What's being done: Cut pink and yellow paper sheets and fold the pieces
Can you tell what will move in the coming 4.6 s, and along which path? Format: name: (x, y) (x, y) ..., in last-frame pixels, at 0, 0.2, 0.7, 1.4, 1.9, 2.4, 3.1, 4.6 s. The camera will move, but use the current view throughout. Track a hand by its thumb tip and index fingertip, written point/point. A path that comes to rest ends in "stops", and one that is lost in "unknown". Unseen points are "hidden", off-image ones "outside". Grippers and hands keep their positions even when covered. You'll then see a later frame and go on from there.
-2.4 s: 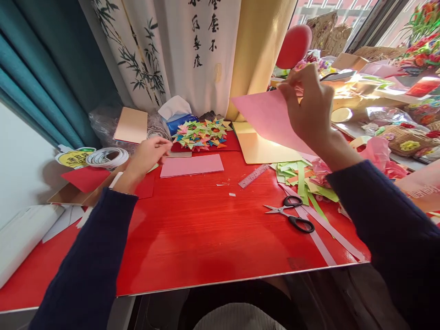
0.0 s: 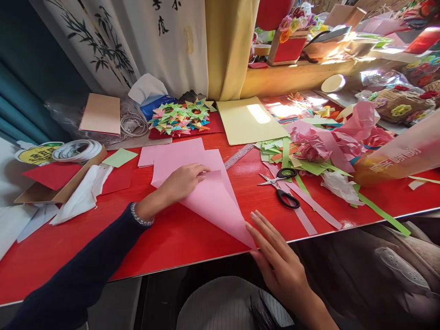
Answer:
left hand: (205, 176)/(211, 173) (208, 175)/(215, 169) (203, 176)/(222, 171) (207, 174)/(224, 172) (210, 174)/(223, 172) (212, 174)/(223, 172) (211, 173)/(222, 172) (245, 259)/(252, 237)
right hand: (253, 248)/(247, 225) (238, 249)/(226, 230) (244, 250)/(231, 232) (241, 247)/(236, 227) (240, 248)/(235, 228) (239, 249)/(234, 228) (241, 251)/(235, 230) (251, 264)/(250, 235)

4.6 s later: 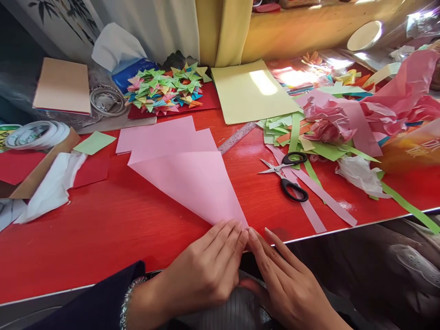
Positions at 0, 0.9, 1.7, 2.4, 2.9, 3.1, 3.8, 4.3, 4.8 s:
large pink paper sheet: (192, 176) (187, 182) (174, 242) (175, 246) (172, 170) (168, 158) (149, 103) (167, 118) (144, 106)
black-handled scissors: (285, 172) (285, 172) (285, 172) (284, 170) (279, 165) (276, 165) (251, 168) (246, 162) (251, 183)
left hand: (238, 264)/(248, 240) (147, 210)/(149, 186) (169, 200)/(172, 173) (169, 198)/(156, 200) (150, 152)/(160, 139) (153, 163)/(157, 132) (121, 142)/(117, 111) (136, 151)/(125, 112) (134, 152)/(137, 147)
right hand: (244, 272)/(245, 238) (269, 259)/(246, 242) unknown

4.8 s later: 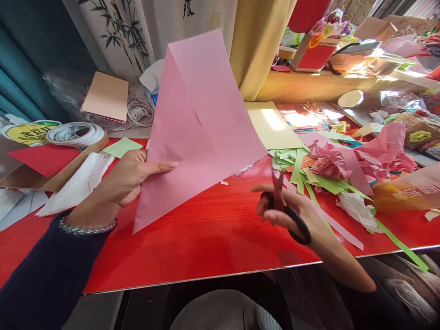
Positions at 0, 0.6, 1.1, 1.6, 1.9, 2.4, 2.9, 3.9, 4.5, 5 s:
large pink paper sheet: (196, 128) (210, 121) (210, 125) (212, 125) (214, 129) (214, 131) (214, 132) (220, 152) (221, 158) (222, 168)
black-handled scissors: (282, 204) (262, 213) (259, 214) (257, 213) (256, 213) (255, 213) (253, 211) (254, 211) (252, 207) (250, 203)
left hand: (181, 163)/(178, 159) (184, 166)/(181, 162) (186, 168)/(183, 165) (186, 170)/(182, 170) (189, 174)/(183, 174) (188, 174)/(182, 173) (190, 176)/(186, 173) (198, 184)/(194, 186) (195, 189)/(193, 187) (200, 196)/(201, 192)
right hand: (260, 208)/(254, 192) (240, 227)/(233, 209) (238, 227)/(234, 215) (236, 224)/(237, 222) (235, 225)/(233, 216) (234, 220)/(234, 218) (231, 220)/(241, 224) (231, 217)/(251, 226) (231, 214)/(249, 224) (230, 207)/(248, 218)

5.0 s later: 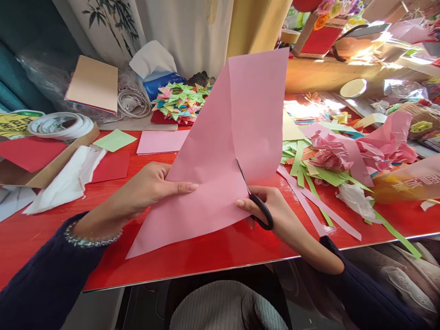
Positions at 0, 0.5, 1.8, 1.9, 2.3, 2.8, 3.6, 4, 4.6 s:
large pink paper sheet: (221, 160) (224, 167) (209, 200) (207, 200) (208, 201) (209, 206) (206, 216) (208, 223) (209, 230)
black-handled scissors: (252, 197) (253, 194) (248, 213) (247, 213) (246, 211) (245, 210) (243, 207) (243, 205) (244, 202)
left hand: (199, 191)/(199, 187) (202, 197)/(203, 190) (212, 184)/(207, 186) (211, 183)/(205, 186) (211, 184)/(202, 189) (212, 187)/(203, 192) (216, 193)/(207, 199) (217, 197)/(208, 202) (220, 199)/(213, 205)
right hand: (230, 201)/(248, 212) (231, 199)/(249, 209) (224, 229)/(228, 226) (224, 230)/(229, 227) (223, 228)/(244, 227) (222, 225)/(249, 225) (221, 217)/(237, 223) (219, 215)/(240, 221) (220, 211)/(245, 216)

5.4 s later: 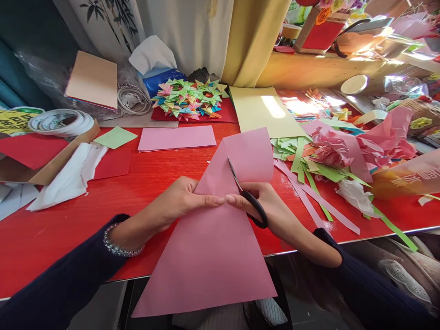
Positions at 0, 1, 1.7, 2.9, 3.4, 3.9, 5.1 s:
large pink paper sheet: (213, 234) (215, 249) (216, 260) (177, 219) (177, 206) (175, 208) (219, 198)
black-handled scissors: (245, 193) (245, 187) (246, 184) (307, 189) (298, 194) (329, 198) hidden
left hand: (226, 200)/(226, 201) (234, 210)/(231, 217) (236, 214)/(233, 221) (201, 230)/(201, 180) (167, 235)/(183, 237) (84, 175)/(95, 167) (217, 196)/(221, 174)
right hand: (223, 201)/(251, 206) (221, 195)/(252, 200) (224, 187)/(256, 197) (303, 192)/(305, 175) (300, 196)/(301, 187) (237, 183)/(234, 193) (261, 137)/(236, 154)

